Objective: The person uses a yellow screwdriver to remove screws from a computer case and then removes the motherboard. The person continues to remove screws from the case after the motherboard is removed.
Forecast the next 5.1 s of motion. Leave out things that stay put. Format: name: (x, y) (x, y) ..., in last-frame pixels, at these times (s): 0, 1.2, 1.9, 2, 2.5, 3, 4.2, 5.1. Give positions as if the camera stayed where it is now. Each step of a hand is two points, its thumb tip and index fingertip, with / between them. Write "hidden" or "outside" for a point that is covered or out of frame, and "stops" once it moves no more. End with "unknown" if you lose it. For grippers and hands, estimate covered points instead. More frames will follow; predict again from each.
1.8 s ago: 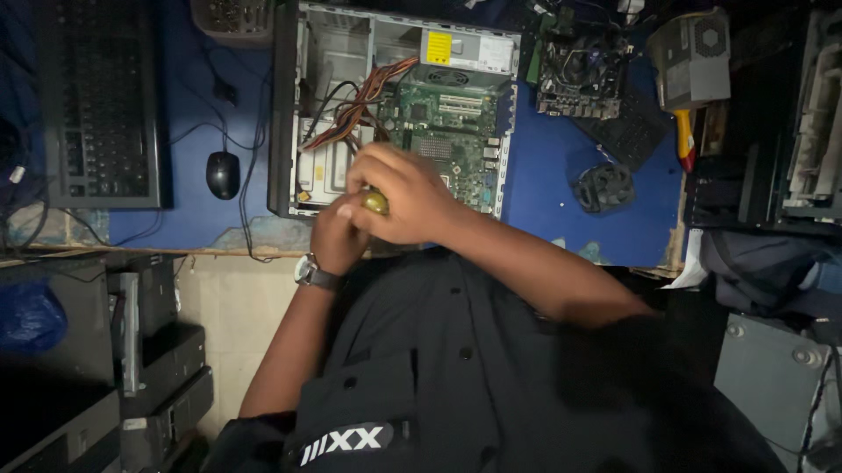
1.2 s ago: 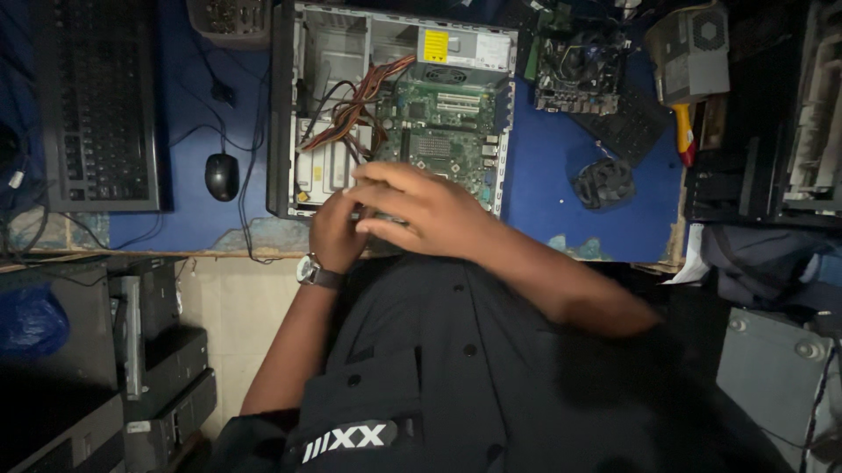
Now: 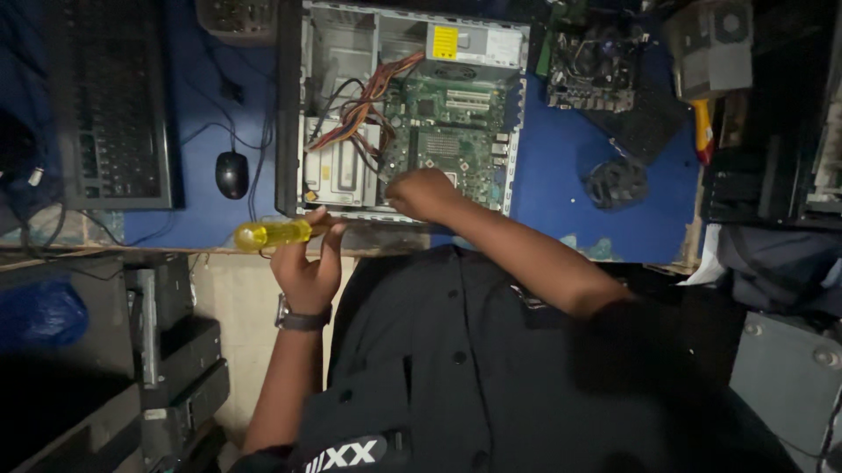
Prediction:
yellow screwdriver: (287, 233) (289, 233) (357, 204) (360, 206) (363, 200) (547, 151) (548, 139) (531, 131)
left hand: (338, 226)/(322, 211) (331, 235)/(321, 218) (392, 217)/(390, 200) (398, 218)/(394, 199) (410, 211)/(403, 195) (516, 163)/(525, 140) (516, 155)/(529, 141) (515, 159)/(522, 147)
right hand: (395, 204)/(391, 198) (383, 204)/(386, 202) (565, 211)/(569, 213) (566, 217)/(570, 220) (560, 200)/(565, 197) (536, 162)/(556, 103) (543, 147)/(556, 103) (560, 106)/(565, 154)

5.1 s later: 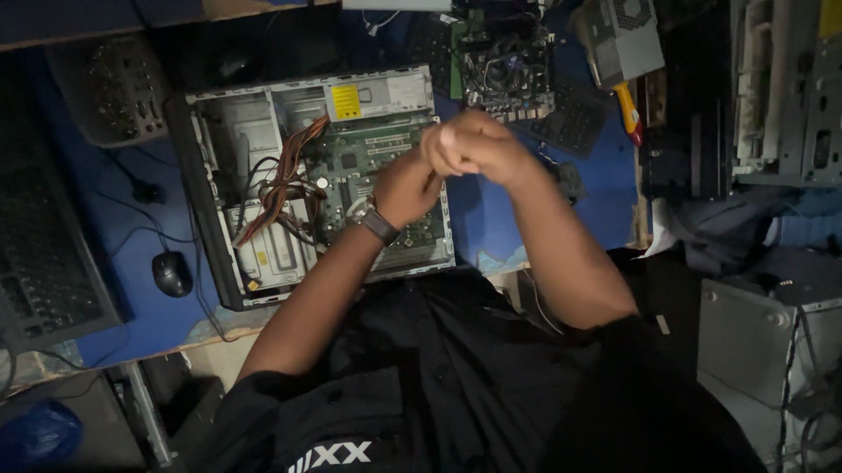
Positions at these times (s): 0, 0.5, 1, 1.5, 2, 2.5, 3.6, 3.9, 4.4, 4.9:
yellow screwdriver: (443, 148) (443, 162) (428, 156) (447, 154) (455, 155) (452, 163) (398, 145) (399, 139) (427, 152) (441, 156)
left hand: (442, 173)/(446, 161) (440, 177)/(445, 152) (436, 161)/(431, 146) (436, 171)/(440, 148) (437, 166)/(436, 149) (441, 175)/(445, 152) (420, 158)/(421, 146) (426, 157)/(425, 144) (440, 165)/(433, 155) (437, 173)/(440, 153)
right hand: (450, 127)/(474, 167) (434, 152)/(444, 166) (421, 172)/(431, 138) (428, 166)/(441, 129) (432, 170)/(448, 124) (430, 176)/(443, 121) (473, 184)/(474, 169) (473, 188)/(474, 172) (466, 178)/(465, 157) (429, 172)/(435, 142)

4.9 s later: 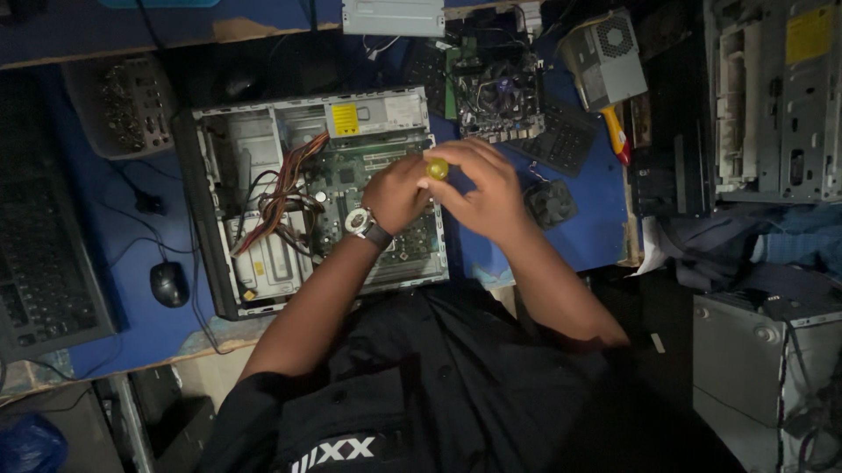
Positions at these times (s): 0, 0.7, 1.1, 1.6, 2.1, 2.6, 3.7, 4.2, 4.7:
yellow screwdriver: (435, 168) (441, 165) (441, 167) (401, 190) (306, 269) (279, 270) (335, 177) (375, 155) (374, 161)
small silver screw: hidden hidden hidden hidden (419, 229) (479, 215) hidden hidden hidden
left hand: (433, 186)/(435, 166) (429, 183)/(434, 164) (432, 185)/(437, 162) (417, 195)/(422, 180) (378, 253)/(371, 237) (356, 255)/(345, 239) (346, 194)/(343, 178) (370, 180)/(370, 162) (369, 179)/(368, 168)
right hand: (424, 181)/(430, 153) (439, 185)/(440, 145) (441, 182)/(443, 145) (460, 169)/(458, 141) (442, 213)/(419, 223) (486, 214)/(484, 211) (361, 222)/(352, 170) (363, 176)/(363, 137) (368, 178)/(367, 141)

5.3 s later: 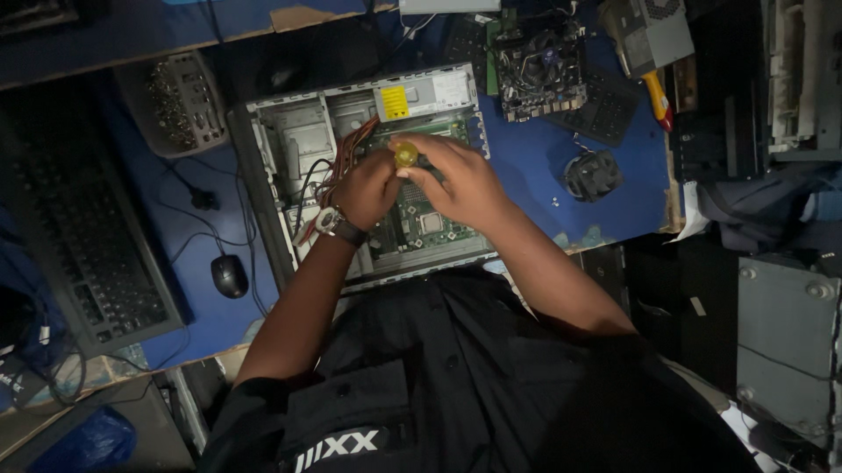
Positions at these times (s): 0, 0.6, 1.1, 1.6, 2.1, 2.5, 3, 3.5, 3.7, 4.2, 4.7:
yellow screwdriver: (405, 155) (413, 164) (413, 164) (411, 152) (396, 141) (399, 153) (398, 150) (391, 146) (391, 149) (403, 132) (397, 132)
left hand: (401, 173)/(401, 162) (405, 173)/(400, 159) (408, 171)/(404, 156) (402, 176)/(413, 161) (400, 157)/(398, 141) (415, 171)/(416, 166) (404, 157)/(408, 148) (400, 163)/(396, 143) (398, 160)/(400, 139) stops
right hand: (403, 172)/(397, 137) (407, 180)/(392, 141) (399, 183)/(394, 153) (416, 128)/(420, 158) (397, 112)/(389, 148) (386, 137)/(410, 174) (367, 148)/(379, 147) (378, 159)/(395, 136) (410, 160)/(377, 128) (411, 166)/(401, 153) (403, 168)/(393, 154)

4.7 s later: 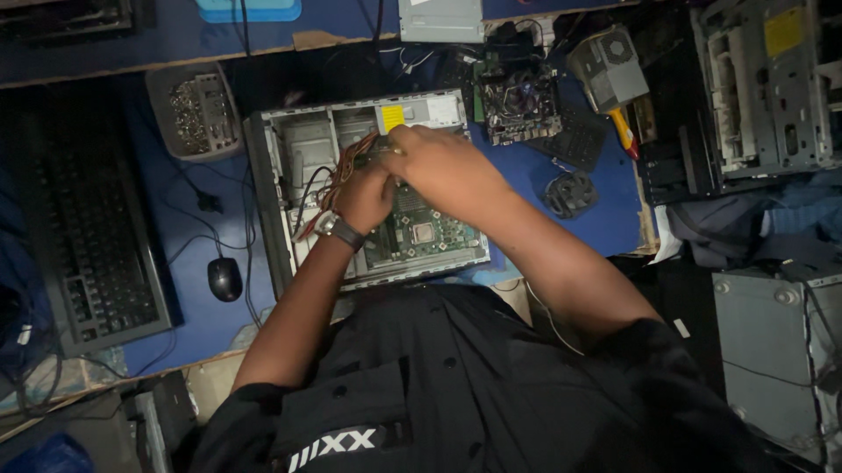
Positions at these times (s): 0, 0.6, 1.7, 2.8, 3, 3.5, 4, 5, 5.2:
yellow screwdriver: (393, 150) (376, 162) (304, 245) (400, 157) (435, 148) (445, 145) (444, 146) (438, 134) (440, 151)
left hand: (394, 181)/(399, 163) (384, 177)/(382, 167) (366, 245)/(361, 236) (415, 178)/(415, 167) (430, 173)/(433, 159) (432, 169)/(436, 157) (434, 167)/(437, 157) (438, 159)/(436, 151) (443, 174)/(446, 162)
right hand: (399, 177)/(390, 165) (426, 183)/(419, 134) (468, 235)/(466, 236) (438, 183)/(451, 133) (423, 161)/(429, 125) (435, 157)/(442, 128) (436, 158)/(440, 126) (432, 143)/(442, 124) (437, 127)/(439, 154)

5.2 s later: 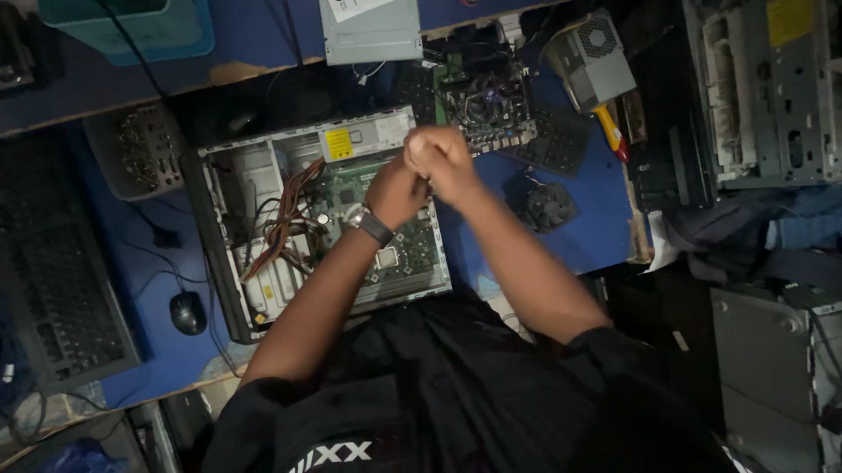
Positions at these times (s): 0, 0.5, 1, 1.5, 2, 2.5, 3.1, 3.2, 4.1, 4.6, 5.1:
yellow screwdriver: (420, 155) (424, 165) (413, 154) (416, 154) (417, 156) (389, 170) (314, 235) (304, 251) (291, 282) (318, 279) (310, 275)
black cooling fan: (546, 208) (546, 208) (546, 208) (546, 208) (546, 208) (546, 208) (546, 208) (546, 208) (546, 208) (546, 208) (572, 189)
left hand: (426, 176)/(429, 163) (425, 175)/(423, 170) (421, 173)/(418, 164) (412, 169)/(412, 153) (409, 174)/(408, 155) (407, 174)/(402, 167) (371, 224)/(361, 217) (367, 239)/(354, 230) (352, 267)/(337, 261) (367, 265)/(355, 257) (356, 265)/(346, 258)
right hand: (411, 133)/(418, 159) (398, 163)/(409, 176) (393, 156)/(406, 131) (401, 167)/(404, 127) (403, 174)/(405, 124) (458, 162)/(459, 124) (465, 206)/(455, 202) (454, 208)/(439, 209) (536, 231)/(542, 230) (535, 230)/(535, 225) (547, 210)/(581, 177)

